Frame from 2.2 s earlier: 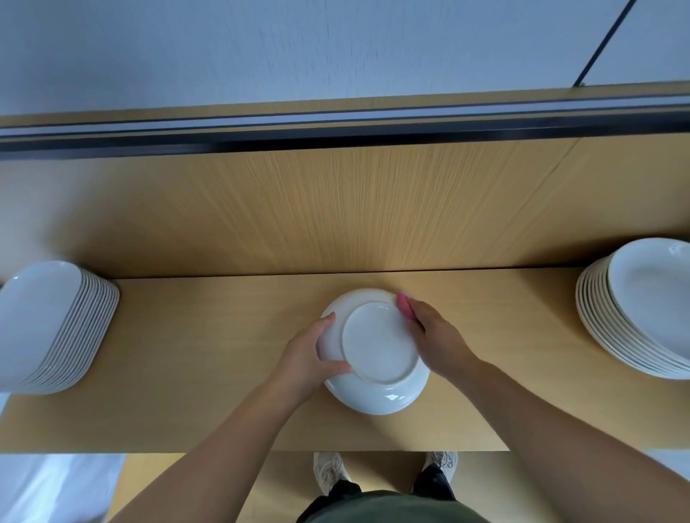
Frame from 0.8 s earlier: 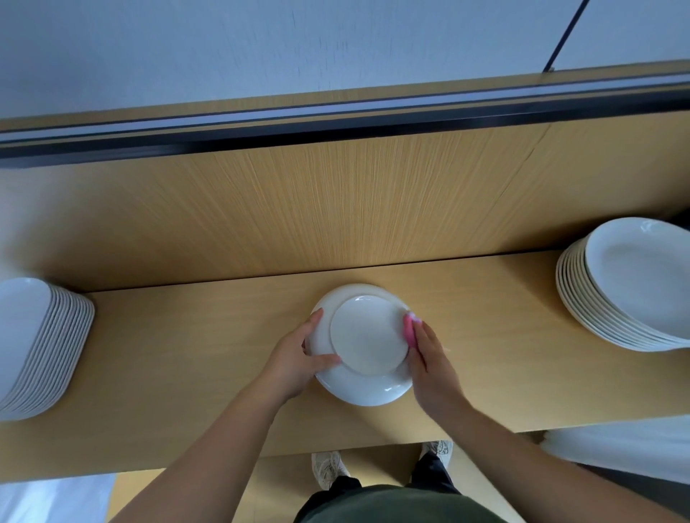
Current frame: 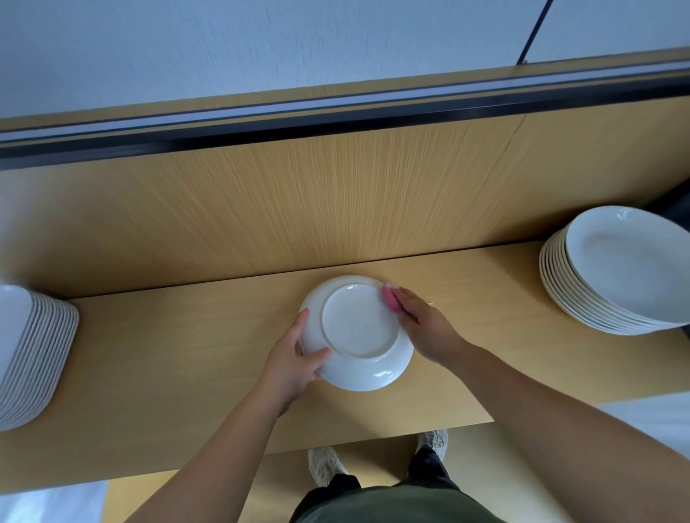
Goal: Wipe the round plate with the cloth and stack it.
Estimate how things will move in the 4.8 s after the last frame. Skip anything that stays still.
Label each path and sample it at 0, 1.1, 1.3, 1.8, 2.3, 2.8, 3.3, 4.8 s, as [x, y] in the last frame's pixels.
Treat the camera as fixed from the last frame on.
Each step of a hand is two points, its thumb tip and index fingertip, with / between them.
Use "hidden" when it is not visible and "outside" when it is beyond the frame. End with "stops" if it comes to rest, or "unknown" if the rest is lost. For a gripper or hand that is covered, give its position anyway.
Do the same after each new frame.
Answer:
pink cloth: [391, 298] [362, 292] [346, 301] [372, 344] [367, 307] [402, 315] [431, 276] [220, 326]
round white plate: [357, 332] [355, 329] [356, 329] [357, 330] [356, 331] [361, 321] [368, 308] [155, 338]
left hand: [328, 351]/[307, 310] [338, 359]/[312, 307] [339, 360]/[312, 306] [338, 362]/[312, 307] [339, 363]/[313, 309] [348, 340]/[328, 302] [374, 312]/[368, 293] [149, 390]/[159, 389]
right hand: [394, 303]/[382, 287] [357, 314]/[348, 283] [348, 323]/[333, 295] [394, 362]/[363, 345] [388, 322]/[367, 304] [423, 322]/[393, 305] [454, 283]/[420, 268] [251, 331]/[210, 322]

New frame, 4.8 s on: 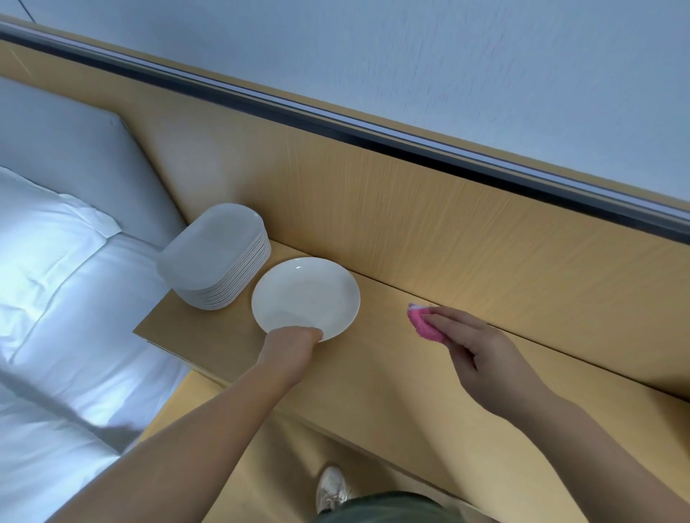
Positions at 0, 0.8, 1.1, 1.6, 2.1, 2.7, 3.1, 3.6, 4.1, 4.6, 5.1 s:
pink cloth: [425, 324] [622, 381] outside outside outside outside outside [689, 421] [612, 395] [554, 389] [531, 405]
round white plate: outside outside outside outside outside outside [626, 437] [580, 436] [573, 436] [583, 438] [580, 438]
left hand: [314, 339]/[316, 342] [471, 353]/[486, 347] [665, 414]/[659, 412] outside outside outside [553, 374]/[561, 373] [515, 387]/[522, 384] [517, 397]/[515, 380] [533, 445]/[527, 383] [526, 443]/[524, 373]
right hand: [446, 341]/[422, 316] [644, 406]/[622, 369] outside outside outside outside outside outside [633, 416]/[612, 382] [551, 414]/[550, 372] [533, 430]/[521, 385]

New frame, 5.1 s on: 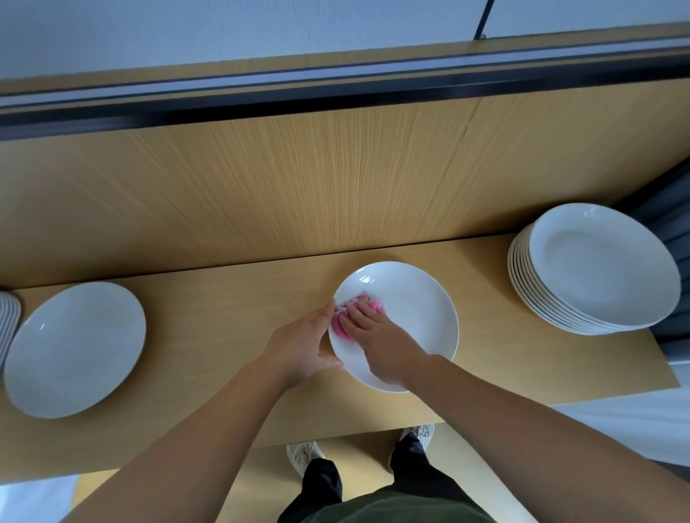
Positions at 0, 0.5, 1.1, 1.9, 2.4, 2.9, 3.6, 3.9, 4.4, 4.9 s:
pink cloth: [354, 317] [384, 365] [372, 289] [415, 349] [391, 314] [383, 303] [404, 382] [443, 336] [463, 322] [476, 299]
round white plate: [394, 327] [394, 326] [391, 327] [393, 327] [390, 327] [392, 327] [392, 327] [392, 328] [391, 325] [395, 307]
left hand: [348, 359]/[334, 293] [347, 356]/[335, 292] [357, 377]/[348, 368] [358, 378]/[349, 376] [352, 386]/[343, 360] [353, 382]/[339, 370] [349, 396]/[341, 371] [378, 376]/[373, 347] [414, 377]/[420, 352] [398, 346]/[412, 330]
right hand: [363, 338]/[338, 304] [416, 371]/[361, 363] [398, 326]/[373, 301] [425, 369]/[397, 342] [398, 317]/[379, 308] [385, 330]/[367, 294] [408, 383]/[388, 378] [449, 343]/[425, 327] [468, 330]/[450, 310] [481, 304]/[459, 282]

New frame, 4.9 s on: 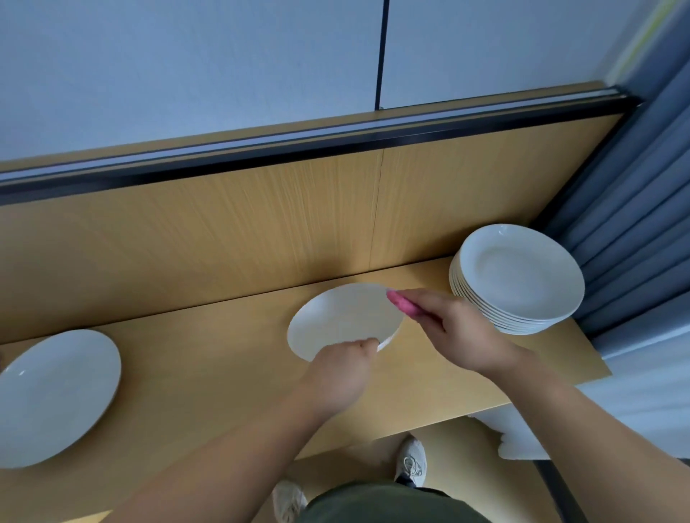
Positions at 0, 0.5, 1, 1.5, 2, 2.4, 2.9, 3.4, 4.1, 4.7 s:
pink cloth: [404, 303] [409, 261] [384, 268] [312, 286] [289, 291] [327, 299] [333, 313] [329, 305] [345, 329] [347, 326]
round white plate: [346, 322] [364, 319] [334, 325] [312, 335] [306, 342] [305, 345] [304, 352] [301, 348] stops
left hand: [353, 359]/[366, 344] [362, 297]/[356, 285] [317, 299]/[313, 268] [293, 349]/[280, 295] [284, 355]/[268, 306] [282, 359]/[265, 312] [286, 368]/[265, 312] [279, 363]/[263, 319] [281, 374]/[261, 327] [282, 372]/[265, 328]
right hand: [407, 306]/[390, 291] [416, 269]/[398, 247] [394, 276]/[374, 256] [324, 289]/[299, 275] [300, 292]/[278, 285] [329, 303]/[319, 290] [334, 315]/[325, 305] [327, 304]/[319, 299] [344, 332]/[337, 323] [350, 336]/[342, 315]

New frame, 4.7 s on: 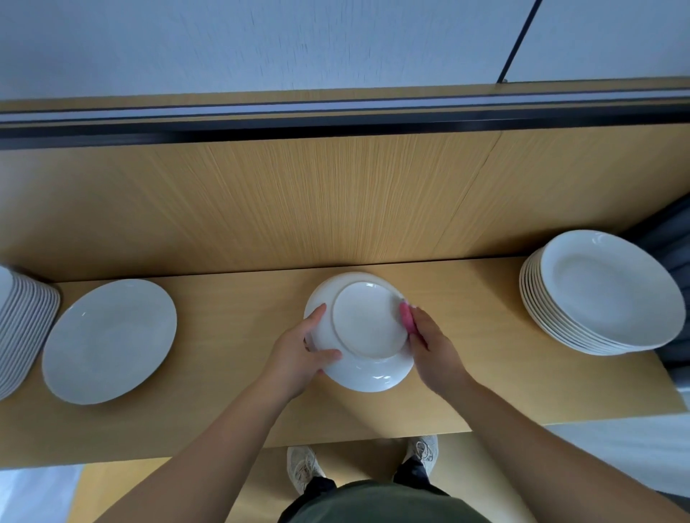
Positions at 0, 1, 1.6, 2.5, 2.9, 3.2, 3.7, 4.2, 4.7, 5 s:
pink cloth: [408, 317] [399, 354] [385, 321] [365, 318] [394, 306] [402, 300] [457, 292] [499, 288] [376, 310] [290, 318]
round white plate: [360, 331] [365, 328] [364, 325] [364, 320] [365, 319] [365, 313] [410, 311] [424, 300] [222, 330] [117, 343]
left hand: [339, 355]/[323, 306] [350, 357]/[328, 303] [350, 356]/[330, 305] [349, 348]/[329, 299] [351, 347]/[331, 297] [349, 334]/[338, 287] [390, 320]/[385, 280] [406, 322]/[403, 284] [219, 400]/[238, 349] [125, 441]/[139, 383]
right hand: [410, 327]/[402, 305] [398, 365]/[396, 335] [389, 335]/[379, 312] [373, 336]/[353, 308] [405, 317]/[387, 295] [414, 311]/[394, 289] [470, 303]/[447, 277] [516, 301]/[488, 275] [401, 316]/[361, 299] [319, 323]/[270, 310]

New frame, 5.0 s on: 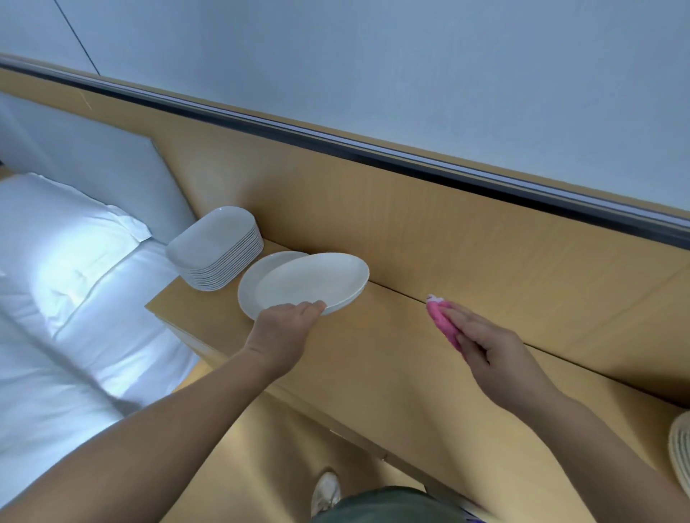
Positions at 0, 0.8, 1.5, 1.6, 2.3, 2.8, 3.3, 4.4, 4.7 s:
pink cloth: [442, 320] [393, 312] [404, 316] [430, 320] outside outside outside outside [615, 366]
round white plate: [313, 284] [283, 284] stops
round white plate: outside outside outside outside outside outside outside [578, 401] [510, 398]
left hand: [283, 349]/[309, 317] [269, 318]/[289, 294] [304, 316]/[309, 312] [332, 310]/[333, 313] [675, 411]/[666, 399] outside outside [507, 355]/[515, 352] [453, 358]/[459, 355]
right hand: [461, 336]/[433, 306] [411, 331]/[388, 297] [421, 333]/[401, 303] [445, 337]/[427, 307] outside outside outside outside [625, 388]/[619, 345]

